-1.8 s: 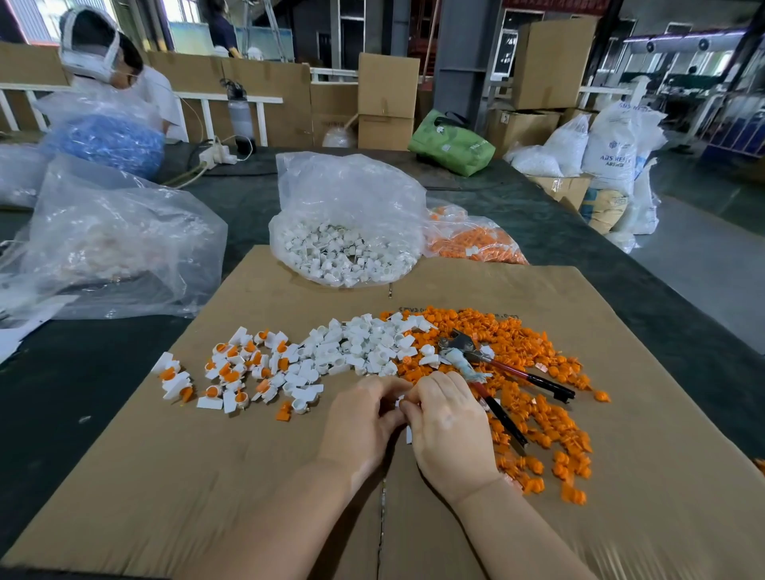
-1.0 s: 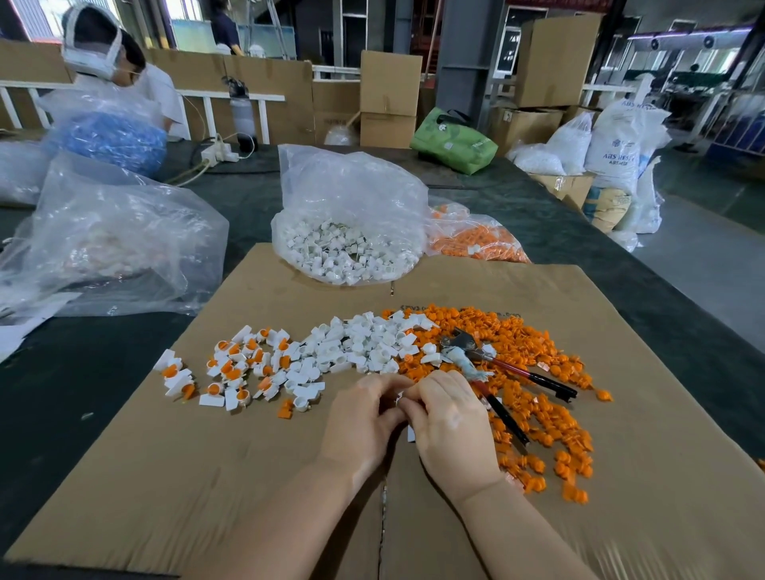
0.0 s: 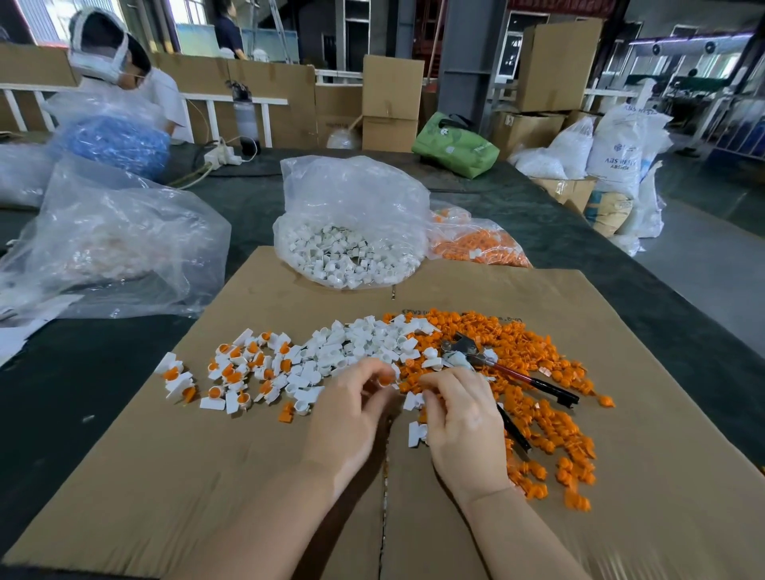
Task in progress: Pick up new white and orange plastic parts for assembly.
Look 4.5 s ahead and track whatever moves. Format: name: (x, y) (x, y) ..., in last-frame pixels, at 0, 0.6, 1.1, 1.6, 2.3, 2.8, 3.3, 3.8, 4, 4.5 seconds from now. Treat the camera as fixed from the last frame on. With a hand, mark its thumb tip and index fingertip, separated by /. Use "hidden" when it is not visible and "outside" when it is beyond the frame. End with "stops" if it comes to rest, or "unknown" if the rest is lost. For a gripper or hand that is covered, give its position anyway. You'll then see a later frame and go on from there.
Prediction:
white plastic part with orange insert: (387, 377) (288, 343) hidden hidden hidden hidden hidden hidden hidden hidden
small white plastic part: (414, 402) (414, 402) (407, 407) (399, 391) (405, 388) (406, 391) (399, 388) stops
left hand: (395, 385)/(401, 376) (320, 347)/(326, 336) (426, 402)/(419, 383) (406, 390)/(404, 374) (400, 382)/(406, 380) (404, 387)/(406, 385) (399, 381)/(404, 381) (404, 388)/(405, 380) (402, 390)/(404, 381) (400, 383)/(408, 379)
right hand: (431, 394)/(422, 384) (442, 405)/(432, 398) (445, 406)/(437, 396) (432, 414)/(429, 400) (411, 409)/(421, 404) (428, 400)/(429, 400) (425, 383)/(420, 380) (419, 391)/(430, 400) (417, 396)/(432, 408) (415, 398)/(423, 413)

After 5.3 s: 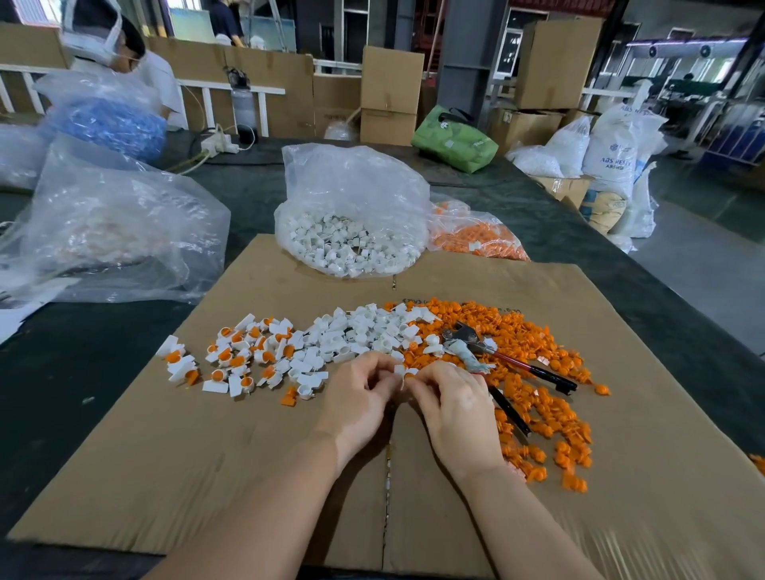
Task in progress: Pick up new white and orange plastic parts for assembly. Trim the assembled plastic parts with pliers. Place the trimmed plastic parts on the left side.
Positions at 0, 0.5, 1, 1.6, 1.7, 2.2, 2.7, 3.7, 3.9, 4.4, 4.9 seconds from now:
pliers with red and black handles: (490, 362) (490, 362) (490, 362) (489, 358) (489, 350) (432, 364) (431, 365) (434, 371) (451, 371) (496, 358) (495, 357)
small white plastic part: (403, 373) (398, 372) (396, 367) (392, 354) (389, 353) (378, 334) (378, 331) (381, 342) (372, 348) (391, 358) (398, 369)
small orange plastic insert: (408, 378) (405, 376) (404, 373) (401, 359) (398, 357) (386, 334) (385, 331) (380, 346) (379, 350) hidden hidden
left hand: (397, 370)/(403, 369) (395, 368)/(407, 362) (403, 366)/(403, 361) (397, 354)/(395, 357) (393, 351)/(389, 358) (382, 334)/(378, 339) (381, 334)/(379, 336) (385, 341)/(385, 345) (376, 346)/(377, 353) (380, 360)/(392, 347) (390, 375)/(401, 356)
right hand: (407, 381)/(416, 390) (408, 383)/(402, 360) (427, 376)/(427, 351) (481, 357)/(500, 352) (479, 351)/(496, 348) (436, 369)/(436, 393) (430, 362)/(449, 394) (422, 372)/(428, 379) (436, 378)/(439, 389) (476, 357)/(506, 342) (410, 384)/(412, 383)

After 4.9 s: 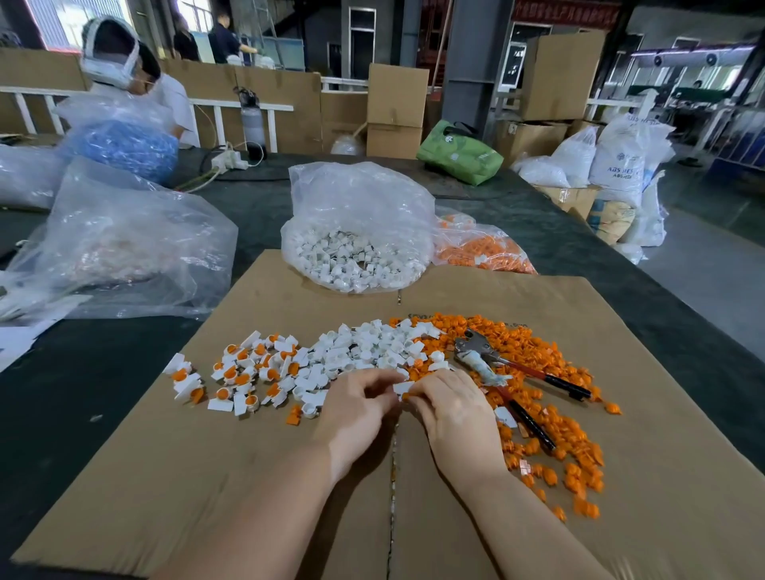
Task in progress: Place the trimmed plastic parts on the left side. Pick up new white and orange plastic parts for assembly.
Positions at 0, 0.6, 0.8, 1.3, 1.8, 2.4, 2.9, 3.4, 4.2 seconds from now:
small white plastic part: (403, 387) (403, 395) (402, 398) (405, 396) (397, 389) (292, 355) hidden hidden hidden
small orange plastic insert: hidden (404, 402) (405, 402) (406, 402) (398, 392) (295, 360) hidden hidden hidden
small white plastic part: hidden hidden hidden hidden (419, 393) (419, 393) (421, 394) (424, 396) (401, 383)
left hand: (395, 393)/(406, 374) (411, 404)/(411, 376) (412, 406)/(416, 381) (414, 403)/(417, 380) (407, 394)/(411, 381) (290, 366)/(301, 344) (419, 395)/(429, 372) (434, 401)/(428, 384) (408, 387)/(410, 369)
right hand: (415, 402)/(417, 402) (422, 408)/(414, 398) (414, 411)/(410, 405) (425, 405)/(411, 393) (447, 405)/(429, 394) (459, 410)/(448, 396) (449, 417)/(447, 407) (449, 401)/(440, 392) (438, 400)/(427, 385)

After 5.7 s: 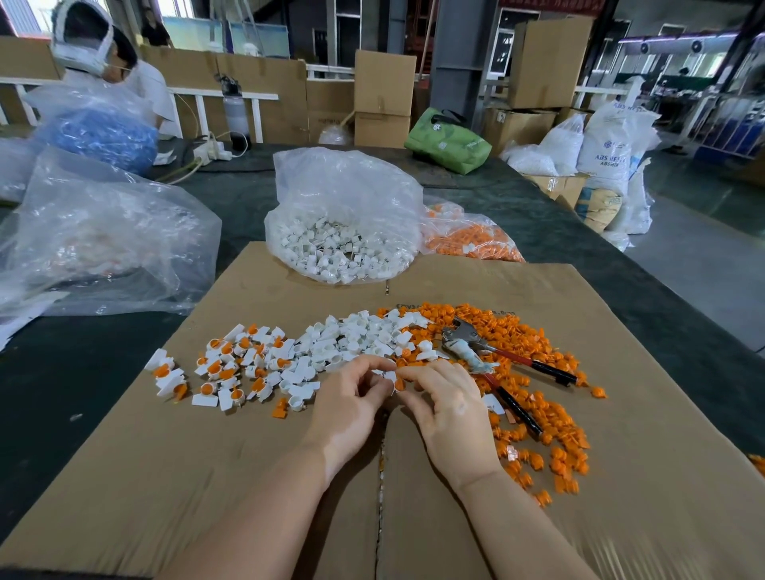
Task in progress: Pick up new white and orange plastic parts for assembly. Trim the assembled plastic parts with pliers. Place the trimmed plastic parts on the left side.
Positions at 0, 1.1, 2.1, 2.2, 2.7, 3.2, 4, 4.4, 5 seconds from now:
pliers with red and black handles: (488, 364) (488, 364) (486, 360) (486, 357) (423, 370) (423, 376) (483, 362) stops
small white plastic part: (388, 377) (390, 376) (382, 367) (381, 365) (360, 339) (361, 342) (380, 365) (385, 366) (388, 380)
small orange plastic insert: (399, 384) (401, 383) (397, 373) (396, 371) (371, 338) (373, 342) hidden hidden (389, 389)
left hand: (390, 375)/(400, 366) (398, 378)/(400, 368) (392, 367)/(392, 360) (392, 367)/(388, 358) (366, 340)/(364, 333) (367, 344)/(365, 336) (373, 361)/(381, 348) (373, 363)/(385, 354) (384, 388)/(398, 367)
right hand: (402, 391)/(397, 371) (402, 390)/(398, 373) (483, 363)/(502, 354) (482, 356)/(497, 350) (427, 379)/(427, 405) (413, 392)/(422, 401) (462, 368)/(491, 338) (465, 364)/(489, 338) (397, 399)/(401, 399)

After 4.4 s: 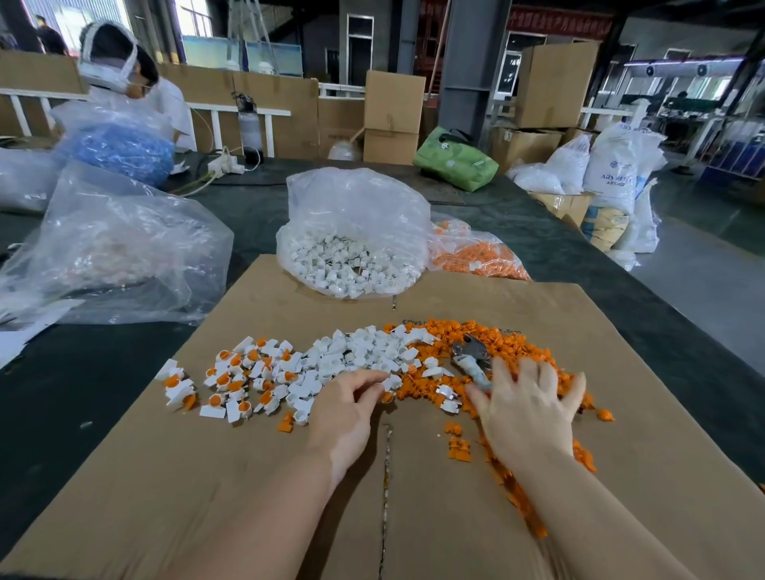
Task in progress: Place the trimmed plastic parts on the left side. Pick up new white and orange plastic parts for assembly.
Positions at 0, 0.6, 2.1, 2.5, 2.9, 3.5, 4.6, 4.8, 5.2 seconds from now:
small white plastic part: (391, 383) (394, 396) (305, 364) hidden hidden hidden hidden hidden hidden
small orange plastic insert: hidden (395, 406) (312, 368) hidden hidden hidden hidden hidden hidden
left hand: (379, 378)/(392, 370) (390, 405)/(405, 384) (317, 353)/(317, 351) (302, 362)/(303, 339) (399, 388)/(397, 357) (418, 401)/(414, 370) (397, 395)/(402, 386) (396, 395)/(402, 391) (410, 383)/(414, 367)
right hand: (471, 382)/(495, 356) (403, 416)/(406, 416) (443, 407)/(434, 400) (447, 414)/(442, 400) (430, 401)/(437, 374) (436, 422)/(437, 404) (423, 401)/(423, 395) stops

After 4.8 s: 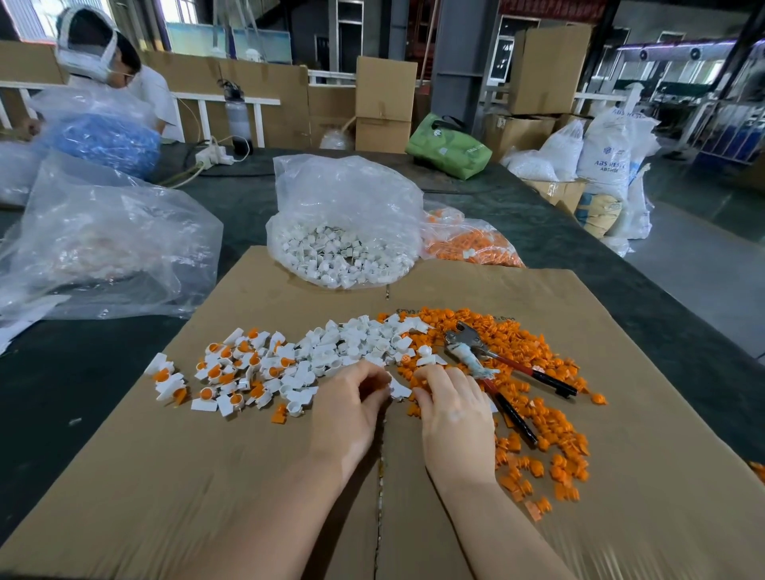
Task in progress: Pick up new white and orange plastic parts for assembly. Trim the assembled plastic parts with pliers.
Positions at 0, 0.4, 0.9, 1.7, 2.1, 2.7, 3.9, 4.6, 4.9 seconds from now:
small white plastic part: (399, 390) (404, 392) (401, 387) (397, 378) (397, 380) (395, 380) (394, 379) stops
left hand: (390, 384)/(396, 379) (404, 372)/(408, 356) (395, 387)/(407, 376) (395, 373)/(398, 378) (396, 379)/(400, 378) (388, 377)/(396, 375) (396, 378)/(393, 373) stops
right hand: (417, 391)/(417, 383) (418, 390)/(418, 382) (422, 390)/(423, 377) (412, 383)/(418, 393) (409, 393)/(417, 408) (398, 391)/(404, 398) (406, 394)/(411, 370) (482, 382)/(514, 367) (483, 361)/(515, 359)

